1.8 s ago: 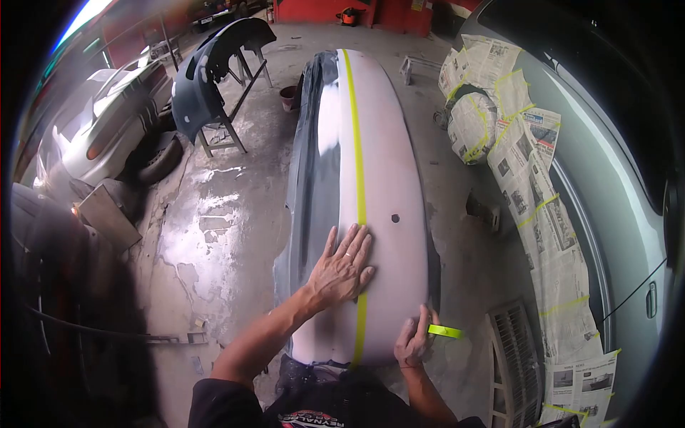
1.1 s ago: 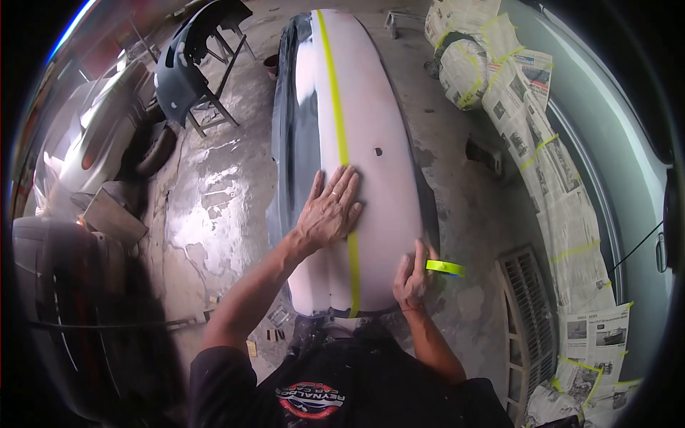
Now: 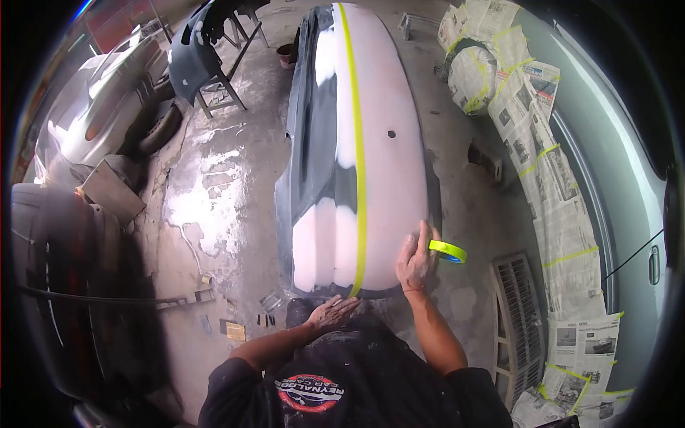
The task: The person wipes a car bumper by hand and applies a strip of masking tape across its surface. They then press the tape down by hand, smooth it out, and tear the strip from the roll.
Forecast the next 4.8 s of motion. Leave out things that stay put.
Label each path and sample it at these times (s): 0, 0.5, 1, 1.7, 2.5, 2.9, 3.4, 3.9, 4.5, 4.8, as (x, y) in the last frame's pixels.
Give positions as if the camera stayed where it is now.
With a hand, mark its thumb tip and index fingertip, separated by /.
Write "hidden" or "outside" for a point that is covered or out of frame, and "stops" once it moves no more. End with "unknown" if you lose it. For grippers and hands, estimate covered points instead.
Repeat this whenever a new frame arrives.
left hand: (344, 317)/(357, 302) (336, 294)/(321, 269) (342, 298)/(312, 272) (354, 278)/(352, 300) (354, 282)/(346, 300) (355, 286)/(349, 298) (365, 315)/(356, 317) (359, 291)/(351, 297) (362, 295)/(349, 299) (357, 317)/(351, 316)

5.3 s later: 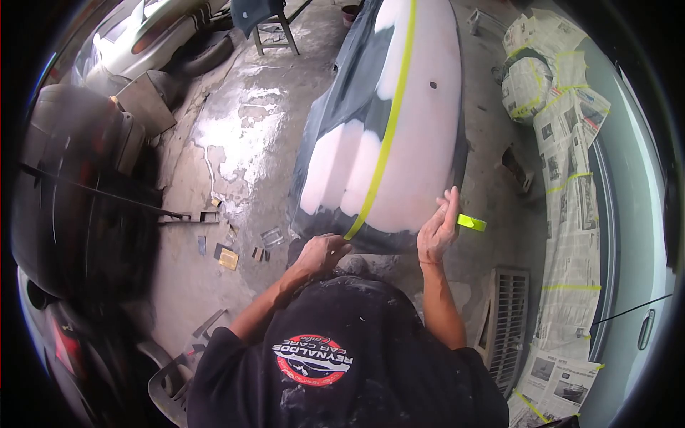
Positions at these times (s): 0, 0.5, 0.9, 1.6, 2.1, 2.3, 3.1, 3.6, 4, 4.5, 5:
roll of neon yellow masking tape: (471, 223) (385, 242) (356, 231) (200, 185) (239, 75) (332, 75) (383, 63) (373, 83) (371, 93) (369, 118) (369, 90)
left hand: (348, 248)/(345, 245) (363, 241)/(364, 222) (338, 231)/(339, 223) (196, 180)/(199, 183) (200, 144)/(204, 142) (235, 103)/(245, 94) (399, 9)/(418, 1) outside outside outside outside
right hand: (441, 208)/(456, 190) (386, 256)/(399, 207) (344, 243)/(355, 197) (194, 194)/(203, 190) (228, 91)/(246, 70) (319, 70)/(330, 52) (390, 61)/(410, 64) (390, 81)/(404, 93) (394, 86)/(404, 108) (386, 111)/(399, 129) (393, 85)/(401, 106)

